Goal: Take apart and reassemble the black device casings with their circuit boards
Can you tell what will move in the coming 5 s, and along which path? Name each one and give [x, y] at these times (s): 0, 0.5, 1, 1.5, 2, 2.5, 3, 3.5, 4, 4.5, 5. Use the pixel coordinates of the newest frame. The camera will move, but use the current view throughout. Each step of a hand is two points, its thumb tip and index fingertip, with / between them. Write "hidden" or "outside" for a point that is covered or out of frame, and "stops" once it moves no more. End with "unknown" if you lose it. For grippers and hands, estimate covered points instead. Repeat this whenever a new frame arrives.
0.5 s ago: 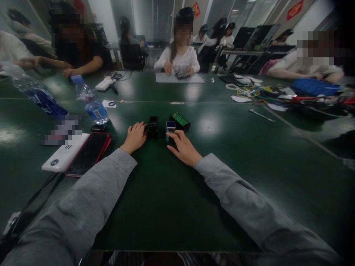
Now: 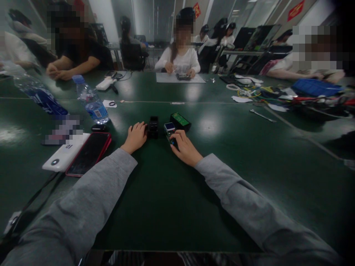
right hand: [172, 146]/[170, 139] [171, 146]/[171, 139] [174, 142]/[174, 134] [177, 136]/[180, 132] [179, 135]/[180, 130] [184, 131]/[182, 131] [184, 130]/[181, 134] [183, 131]/[181, 133] [178, 134]/[180, 132] [174, 137]/[180, 131] [174, 140]/[179, 131]

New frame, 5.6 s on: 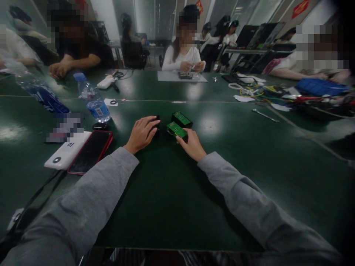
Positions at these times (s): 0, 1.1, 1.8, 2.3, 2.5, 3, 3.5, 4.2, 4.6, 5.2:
left hand: [155, 128]/[159, 121] [149, 123]/[154, 121] [156, 130]/[153, 120] [150, 124]/[151, 119] [147, 123]/[150, 119] [154, 127]/[155, 123] [152, 130]/[157, 123] [154, 130]/[159, 125] [155, 130]/[159, 126] [156, 132]/[159, 129]

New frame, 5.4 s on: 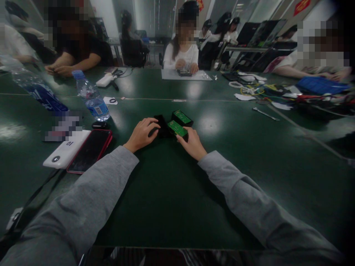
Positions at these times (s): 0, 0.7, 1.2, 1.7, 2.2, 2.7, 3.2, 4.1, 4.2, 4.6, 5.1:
right hand: [177, 136]/[180, 128] [177, 136]/[181, 128] [177, 136]/[180, 128] [177, 136]/[180, 128] [177, 136]/[180, 128] [177, 136]/[180, 128] [177, 136]/[180, 128] [177, 136]/[181, 128] [177, 136]/[181, 128] [177, 135]/[181, 128] [168, 145]/[166, 132]

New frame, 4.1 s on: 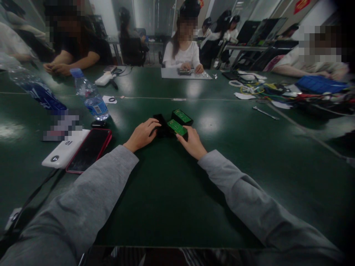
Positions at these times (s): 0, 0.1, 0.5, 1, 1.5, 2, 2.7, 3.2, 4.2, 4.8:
empty black device casing: [161, 125] [161, 125] [161, 125] [161, 125] [161, 126] [165, 130] [168, 134] stops
right hand: [177, 135]/[181, 127] [177, 135]/[181, 127] [177, 134]/[181, 127] [168, 144]/[166, 131] [166, 147]/[163, 134] [168, 145]/[166, 133] [168, 145]/[169, 143] [166, 147]/[167, 139] stops

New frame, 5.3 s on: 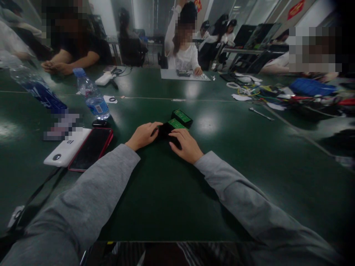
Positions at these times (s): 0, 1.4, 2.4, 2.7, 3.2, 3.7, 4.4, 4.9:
empty black device casing: [169, 132] [168, 132] [168, 132] [168, 132] [169, 133] [184, 149] [219, 130] [204, 126]
right hand: [171, 143]/[168, 136] [171, 143]/[168, 137] [171, 143]/[168, 137] [171, 143]/[168, 137] [173, 142]/[170, 138] [193, 159]/[188, 154] [224, 135]/[221, 131] [206, 136]/[204, 130]

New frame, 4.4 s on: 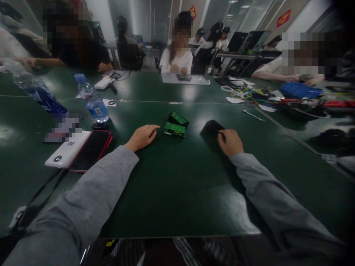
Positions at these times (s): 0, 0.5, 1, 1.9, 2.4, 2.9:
empty black device casing: [214, 131] [200, 127] [195, 127] [198, 128] [236, 145] [317, 179]
right hand: [219, 136]/[217, 133] [202, 137]/[200, 132] [195, 137]/[195, 130] [195, 131]/[202, 123] unknown

